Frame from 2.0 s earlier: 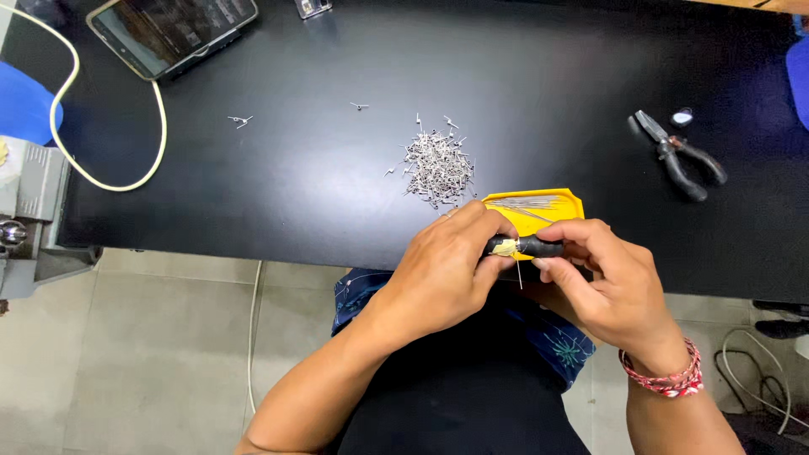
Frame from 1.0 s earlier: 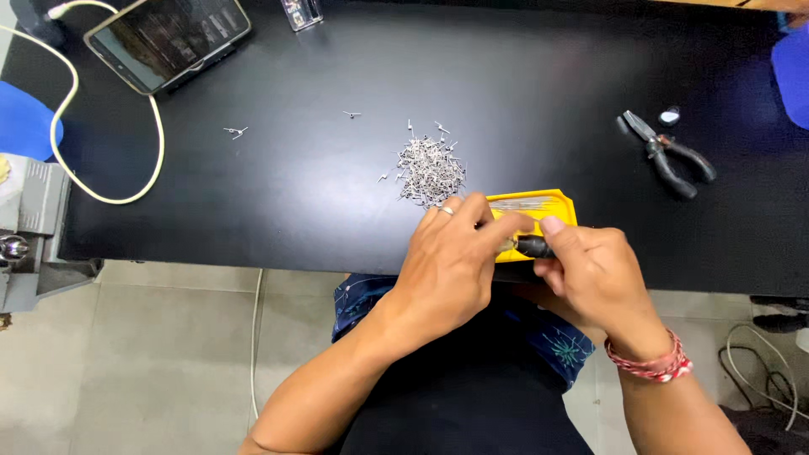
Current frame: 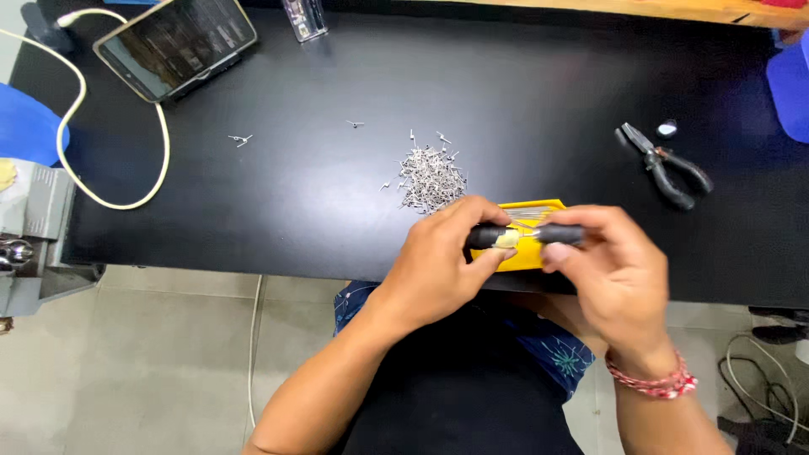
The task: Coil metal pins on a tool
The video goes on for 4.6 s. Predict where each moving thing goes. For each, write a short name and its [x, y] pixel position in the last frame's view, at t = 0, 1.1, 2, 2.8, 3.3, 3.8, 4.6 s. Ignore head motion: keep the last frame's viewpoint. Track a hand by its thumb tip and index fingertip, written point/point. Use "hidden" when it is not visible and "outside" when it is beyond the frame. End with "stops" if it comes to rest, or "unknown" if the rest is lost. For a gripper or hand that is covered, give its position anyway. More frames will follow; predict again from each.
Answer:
black mandrel tool with yellow tape: [494, 238] [492, 255] [487, 261] [494, 256] [499, 256] [506, 248] [506, 243]
black cylindrical coiling tool: [560, 234] [579, 277] [562, 290] [530, 253] [535, 254] [532, 250] [544, 241]
thin metal pin: hidden [529, 266] [519, 261] [514, 257] [516, 256] hidden hidden
left hand: [505, 250]/[503, 224] [491, 269]/[515, 243] [503, 278]/[498, 252] [501, 264]/[510, 253] [489, 271]/[500, 245] [491, 259]/[519, 228] [492, 246]/[514, 233]
right hand: [549, 249]/[556, 221] [551, 260]/[556, 271] [532, 274]/[523, 270] [541, 262]/[531, 265] [541, 255]/[539, 256] [551, 240]/[553, 285] [534, 253]/[542, 239]

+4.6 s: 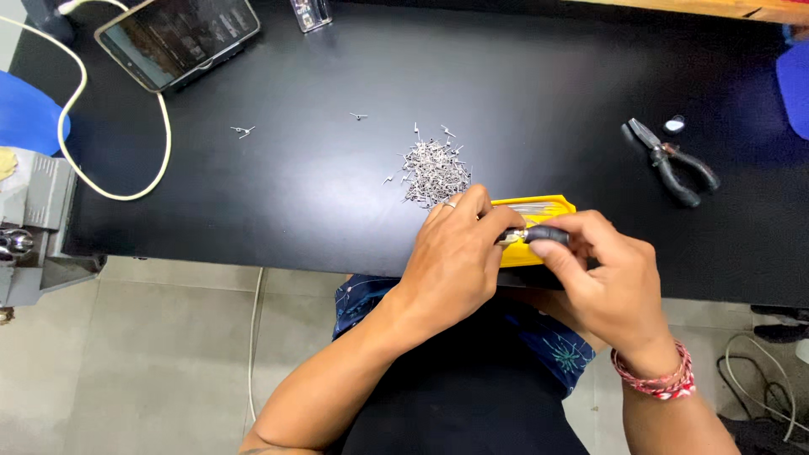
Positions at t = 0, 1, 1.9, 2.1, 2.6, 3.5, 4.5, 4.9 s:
black mandrel tool with yellow tape: [509, 236] [445, 213] [479, 238] [481, 237] [492, 255] [483, 254] [490, 261] [497, 257]
black cylindrical coiling tool: [547, 235] [571, 233] [577, 276] [569, 271] [579, 281] [547, 286] [532, 262] [528, 255]
thin metal pin: hidden [524, 221] hidden hidden [529, 266] [512, 253] [510, 281] [509, 256]
left hand: [495, 239]/[517, 226] [471, 230]/[464, 196] [507, 254]/[509, 235] [509, 248]/[505, 242] [492, 270]/[513, 249] [504, 268]/[513, 246] [491, 272]/[501, 252] [482, 266]/[514, 241]
right hand: [538, 246]/[546, 232] [556, 222]/[552, 225] [551, 261]/[557, 269] [537, 267]/[544, 265] [551, 260]/[554, 269] [518, 261]/[512, 262] [529, 275]/[538, 253] [545, 236]/[560, 302]

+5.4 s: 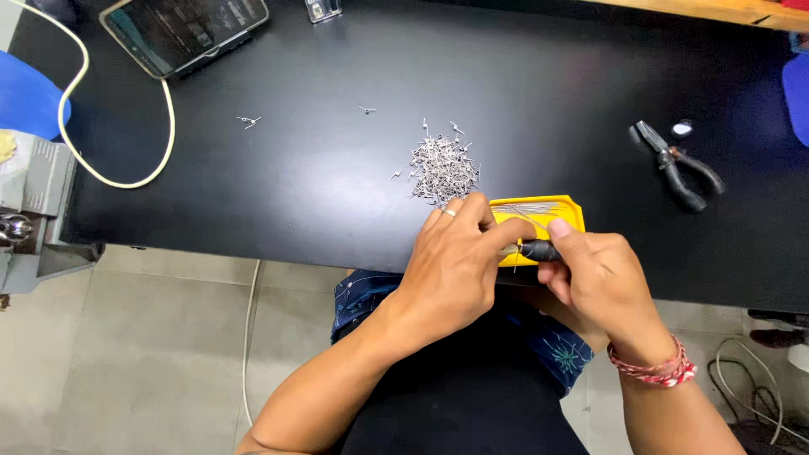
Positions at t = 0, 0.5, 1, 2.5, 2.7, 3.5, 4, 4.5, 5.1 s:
black mandrel tool with yellow tape: [508, 250] [511, 248] [502, 227] [500, 251] [488, 248] [499, 246] [505, 247] [508, 245] [508, 241]
black cylindrical coiling tool: [540, 250] [542, 247] [582, 225] [576, 291] [567, 286] [537, 247] [536, 247] [540, 245] [544, 238]
thin metal pin: [517, 255] [522, 244] [537, 224] hidden hidden hidden hidden hidden hidden
thin metal pin: hidden hidden hidden [535, 269] [522, 249] [519, 247] hidden hidden hidden
left hand: [494, 245]/[528, 238] [502, 243]/[530, 236] [515, 241]/[512, 217] [499, 263]/[524, 240] [510, 267]/[505, 239] [503, 254]/[513, 244] [494, 258]/[517, 225] [497, 241]/[531, 229] [498, 237]/[533, 225]
right hand: [555, 221]/[546, 285] [561, 227]/[559, 287] [572, 239]/[580, 210] [549, 272]/[539, 269] [536, 275]/[526, 255] [541, 257]/[538, 248] [554, 232]/[554, 280] [555, 219]/[556, 285] [539, 249]/[546, 220]

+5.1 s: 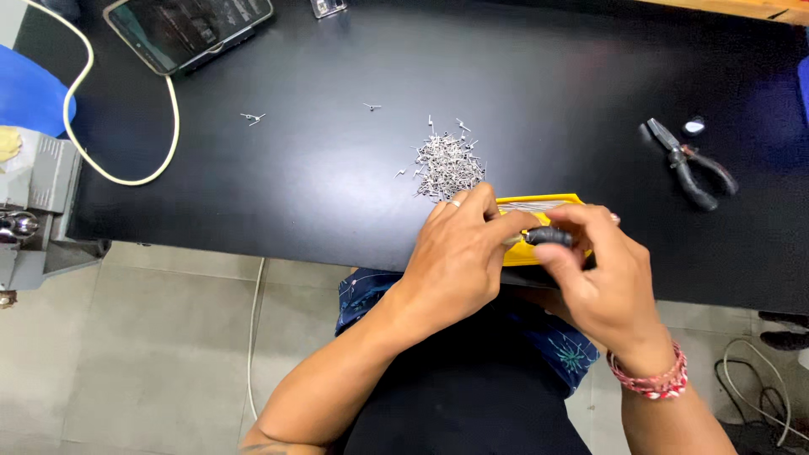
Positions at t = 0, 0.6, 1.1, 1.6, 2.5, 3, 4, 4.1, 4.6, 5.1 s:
black mandrel tool with yellow tape: [512, 239] [483, 210] [449, 202] [515, 258] [489, 240] [504, 249] [518, 247] [515, 240] [519, 237] [490, 214]
black cylindrical coiling tool: [549, 236] [640, 214] [574, 237] [589, 288] [558, 245] [541, 248] [551, 248] [550, 239] [555, 237] [642, 218]
thin metal pin: hidden hidden [539, 220] [542, 271] [513, 236] [523, 248] hidden hidden hidden hidden
left hand: [502, 235]/[537, 223] [506, 223]/[501, 199] [474, 209]/[465, 192] [513, 269]/[543, 247] [497, 254]/[513, 233] [508, 258]/[518, 243] [503, 244]/[536, 237] [510, 237]/[532, 231] [510, 235]/[540, 223] [512, 228]/[508, 207]
right hand: [543, 248]/[550, 218] [605, 218]/[621, 196] [559, 226]/[562, 231] [561, 268]/[566, 280] [541, 258]/[543, 245] [543, 260]/[543, 249] [571, 216]/[572, 295] [539, 258]/[552, 224] [552, 252]/[560, 227] [614, 220]/[631, 204]

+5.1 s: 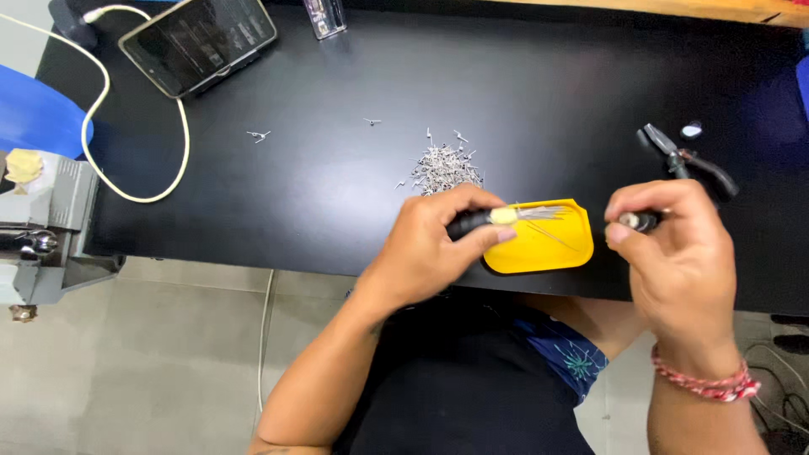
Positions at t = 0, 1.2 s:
black mandrel tool with yellow tape: [487, 220] [501, 258]
black cylindrical coiling tool: [638, 221] [582, 295]
left hand: [508, 233]/[504, 213] [494, 266]/[524, 248]
right hand: [611, 224]/[627, 207] [550, 276]/[554, 286]

